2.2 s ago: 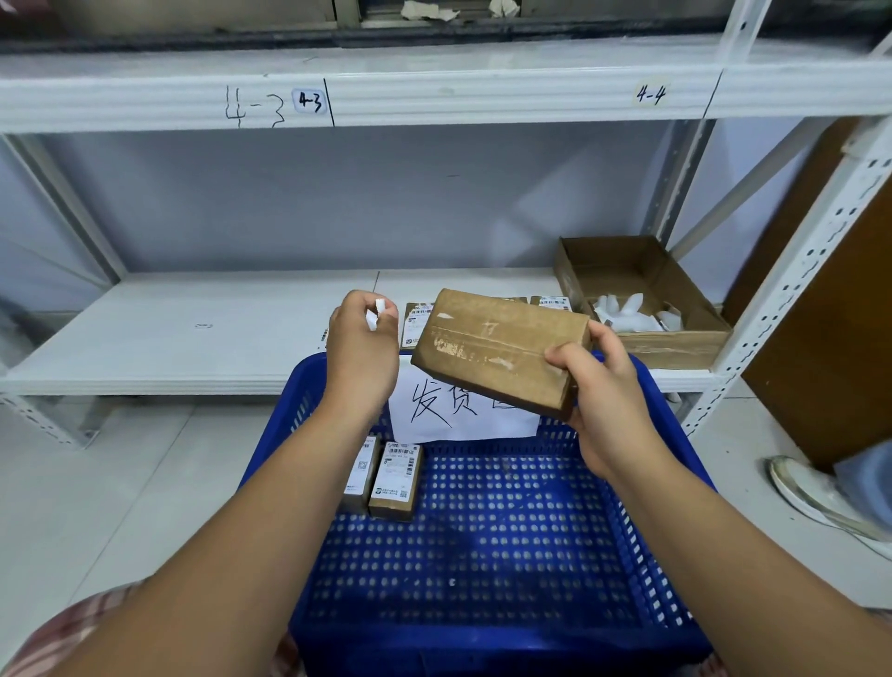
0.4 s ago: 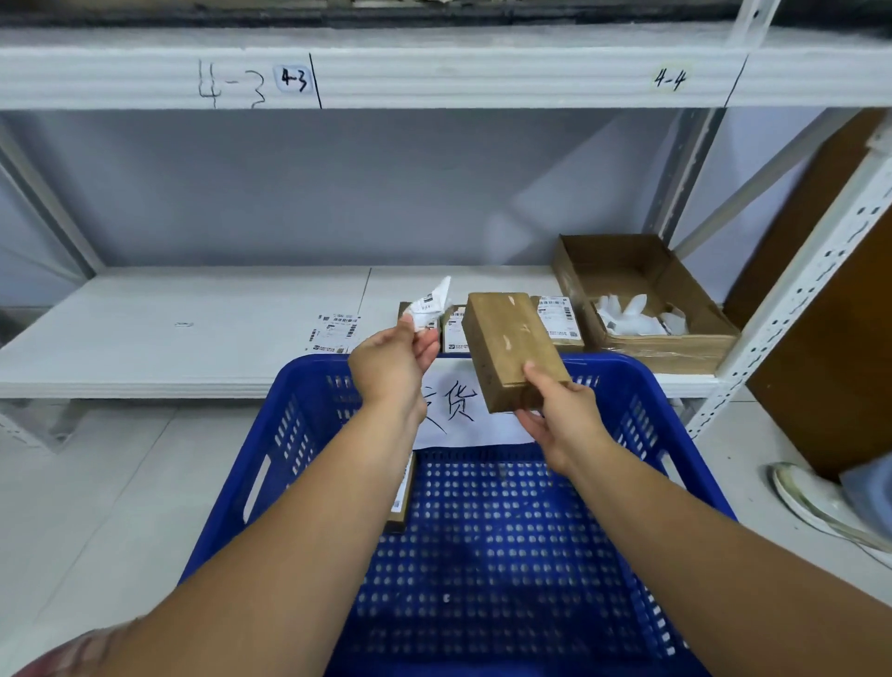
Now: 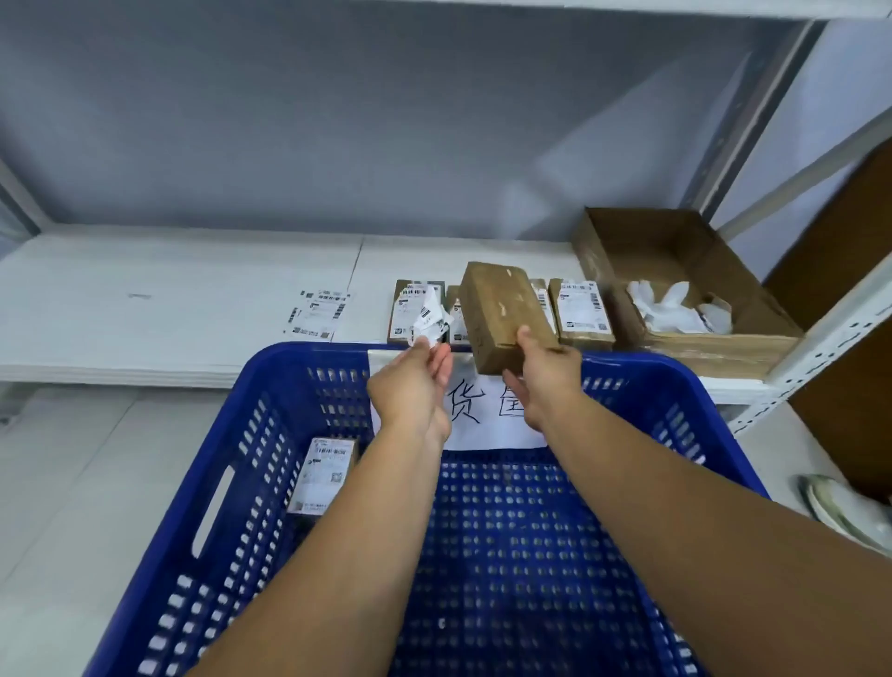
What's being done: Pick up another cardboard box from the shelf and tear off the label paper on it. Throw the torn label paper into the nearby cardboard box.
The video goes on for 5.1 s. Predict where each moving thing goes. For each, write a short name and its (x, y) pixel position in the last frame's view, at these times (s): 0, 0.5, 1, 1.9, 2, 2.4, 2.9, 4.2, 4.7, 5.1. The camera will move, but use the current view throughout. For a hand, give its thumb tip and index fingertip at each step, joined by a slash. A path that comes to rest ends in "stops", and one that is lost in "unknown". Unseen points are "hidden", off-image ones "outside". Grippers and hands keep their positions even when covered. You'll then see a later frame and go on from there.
brown taped cardboard box: (505, 315) (482, 300) (471, 311) stops
crumpled torn label: (429, 320) (427, 333) (442, 340) (553, 310) (602, 303) (681, 300) (672, 306) hidden hidden hidden
left hand: (430, 342)/(433, 342) (424, 355)/(425, 356) (437, 360)/(437, 363) (540, 337)/(518, 298) (576, 327)/(562, 310) (631, 331)/(632, 363) (607, 382)/(619, 371) (549, 366)/(563, 371) (339, 327)/(341, 320) (341, 339)/(312, 331)
right hand: (522, 331)/(543, 346) (495, 300)/(531, 325) (471, 311)/(499, 333) (576, 304)/(568, 308) (622, 304)/(614, 304) (686, 310)/(703, 294) (688, 362)/(680, 324) (616, 316)/(600, 311) (410, 293)/(388, 289) (373, 325)/(356, 325)

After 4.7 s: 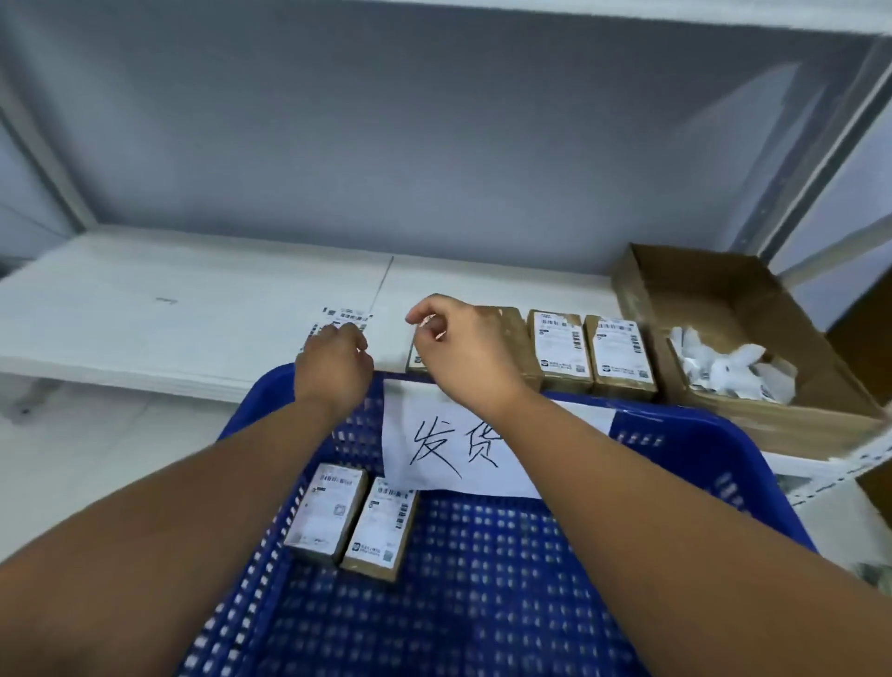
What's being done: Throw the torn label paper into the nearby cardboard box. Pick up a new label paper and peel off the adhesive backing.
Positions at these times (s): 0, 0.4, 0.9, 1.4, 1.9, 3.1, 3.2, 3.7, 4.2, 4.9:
flat white shipping label: (348, 320) (348, 320) (357, 329) (352, 282) (558, 365) (566, 490) (567, 490) (550, 495) outside (556, 579)
left hand: (354, 353)/(358, 345) (357, 364)/(328, 352) (350, 347)/(347, 347) (355, 316)/(356, 322) (489, 412)/(486, 374) (398, 587)/(459, 629) (396, 594)/(458, 636) (435, 630)/(472, 662) (432, 629)/outside (389, 573)/(393, 605)
right hand: (431, 326)/(408, 320) (389, 355)/(371, 353) (398, 368)/(380, 368) (403, 328)/(400, 328) (561, 434)/(533, 385) (568, 533)/(558, 503) (569, 535)/(559, 505) (565, 526)/(562, 498) (439, 647)/(406, 671) (611, 545)/(572, 544)

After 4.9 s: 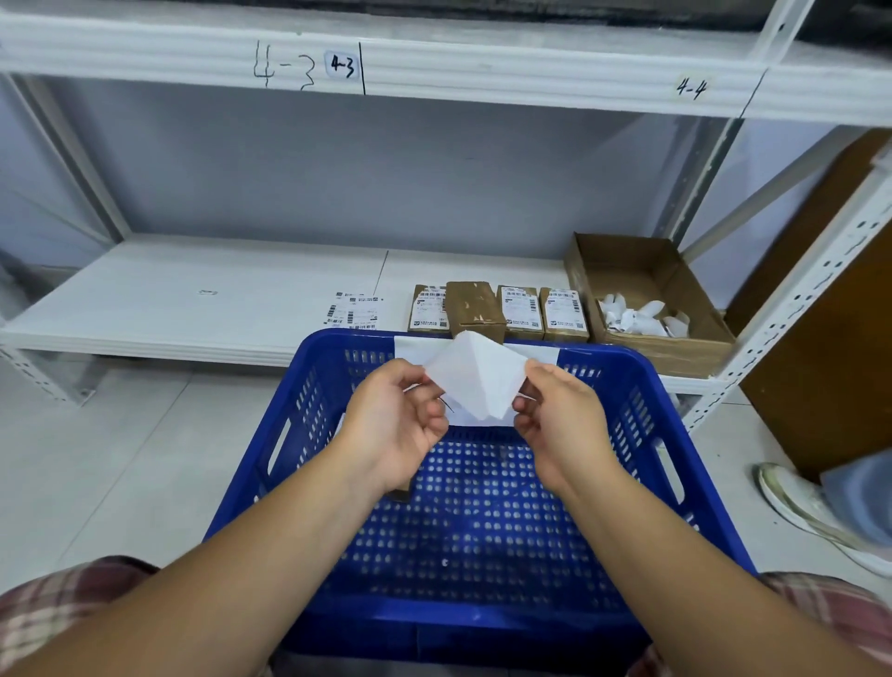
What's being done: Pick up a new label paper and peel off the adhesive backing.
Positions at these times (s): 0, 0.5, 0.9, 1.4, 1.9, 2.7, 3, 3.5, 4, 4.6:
flat white shipping label: (499, 371) (553, 342) (577, 356) (442, 334) (415, 286) (460, 320) (478, 305) (483, 312) (486, 307) (521, 291)
white label backing sheet: (456, 374) (414, 345) (442, 465) (475, 456) (468, 439) (596, 311) (656, 289) (644, 316) hidden hidden
left hand: (426, 374)/(431, 376) (353, 325)/(371, 337) (502, 392)/(491, 418) (476, 357)/(489, 377) (432, 343)/(451, 347) (457, 358)/(466, 350) (473, 336)/(481, 330) (480, 332)/(490, 325) (484, 328)/(496, 322) (457, 288)/(454, 306)
right hand: (526, 365)/(508, 365) (614, 327)/(605, 323) (605, 324)/(588, 326) (475, 375)/(477, 353) (463, 391)/(458, 398) (628, 319)/(605, 309) (630, 321)/(649, 295) (608, 339)/(621, 316) (502, 298)/(494, 308) (519, 307)/(518, 303)

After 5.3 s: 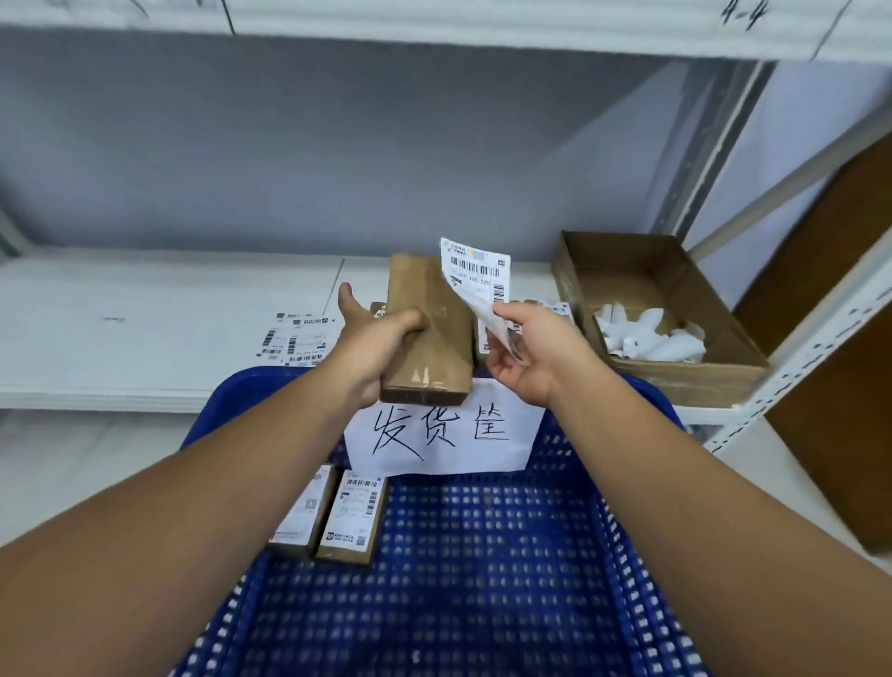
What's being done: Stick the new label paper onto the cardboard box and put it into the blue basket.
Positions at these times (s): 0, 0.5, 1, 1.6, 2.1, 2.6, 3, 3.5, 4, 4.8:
brown taped cardboard box: (426, 329) (411, 383) (406, 403) (436, 418) (438, 428) (437, 432) (443, 438) (448, 441) (451, 445) (454, 448)
flat white shipping label: (478, 290) (471, 321) (485, 394) (478, 437) (462, 447) (458, 453) (457, 452) (461, 451) (462, 460) (463, 460)
left hand: (423, 317)/(351, 283) (334, 334)/(322, 293) (370, 372)/(283, 345) (378, 385)/(352, 333) (371, 383)/(353, 319) (343, 399)/(342, 341) (355, 401)/(354, 346) (363, 405)/(364, 352) (392, 420)/(382, 363) (386, 427)/(385, 373)
right hand: (489, 314)/(483, 311) (488, 339)/(469, 328) (509, 405)/(496, 391) (522, 414)/(507, 414) (500, 429)/(488, 426) (496, 435)/(484, 431) (494, 435)/(481, 427) (494, 436)/(486, 432) (497, 436)/(486, 437) (502, 435)/(494, 424)

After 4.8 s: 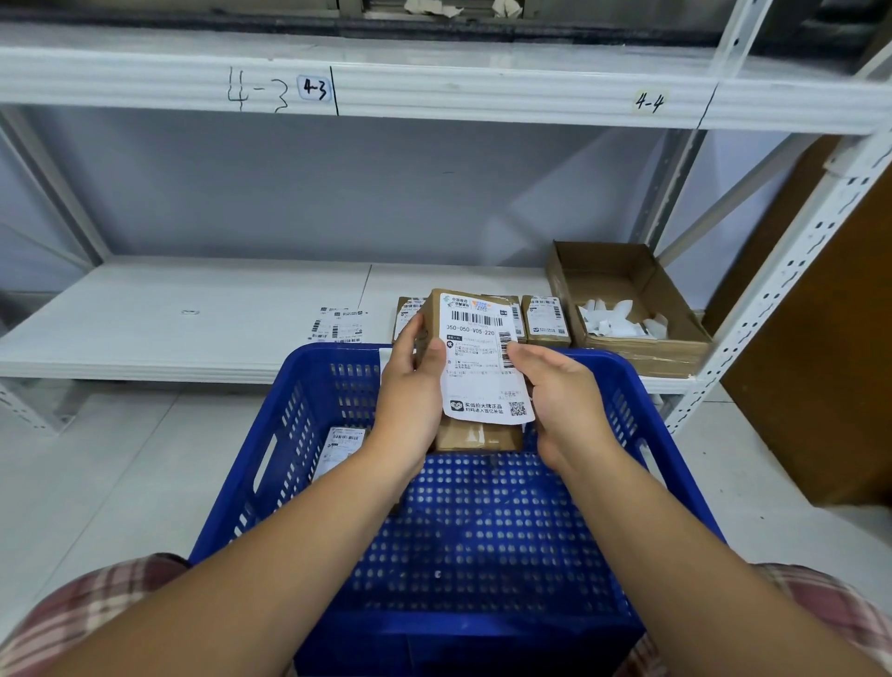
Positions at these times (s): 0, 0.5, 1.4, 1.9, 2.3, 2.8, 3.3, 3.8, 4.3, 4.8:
brown taped cardboard box: (474, 371) (477, 370) (481, 364) (479, 362) (459, 359) (476, 334) (483, 333) (449, 381) (449, 400) (447, 426)
flat white shipping label: (482, 359) (484, 363) (482, 356) (479, 350) (456, 343) (476, 317) (487, 317) (447, 375) (448, 394) (446, 420)
left hand: (441, 337)/(441, 307) (446, 339)/(427, 304) (436, 328)/(442, 299) (438, 324)/(444, 301) (410, 324)/(426, 308) (457, 400)/(443, 285) (436, 327)/(440, 287) (403, 296)/(422, 310) (415, 313)/(428, 329) (420, 324)/(429, 346)
right hand: (504, 347)/(499, 343) (499, 344)/(512, 347) (512, 332)/(500, 310) (508, 324)/(527, 258) (484, 403)/(477, 306) (503, 394)/(502, 288) (515, 374)/(508, 290) (476, 419)/(460, 330) (455, 393)/(461, 316) (445, 425)/(469, 309)

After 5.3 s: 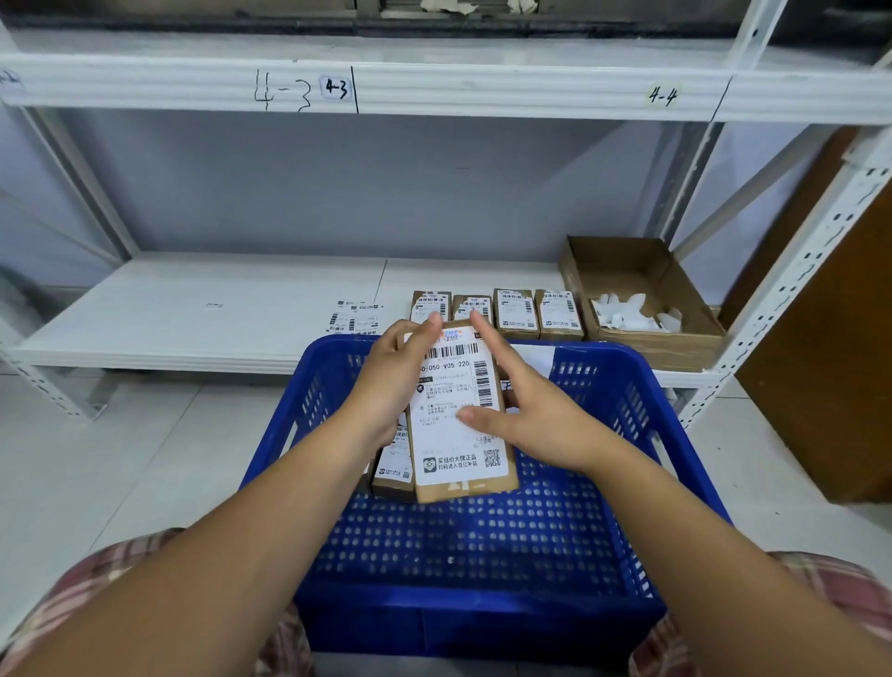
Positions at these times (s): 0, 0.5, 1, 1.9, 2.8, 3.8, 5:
brown taped cardboard box: (459, 410) (507, 353) (477, 357) (457, 460) (437, 454) (435, 454) (436, 438)
flat white shipping label: (457, 403) (509, 338) (478, 342) (457, 456) (437, 452) (435, 451) (436, 436)
left hand: (441, 310)/(447, 332) (497, 388)/(481, 334) (467, 383)/(471, 343) (434, 481)/(432, 465) (417, 501)/(419, 464) (425, 501)/(419, 468) (450, 328)/(415, 319)
right hand: (450, 405)/(471, 302) (520, 337)/(539, 313) (485, 395)/(507, 331) (471, 492)/(472, 461) (442, 490)/(452, 463) (445, 483)/(445, 464) (464, 334)/(465, 343)

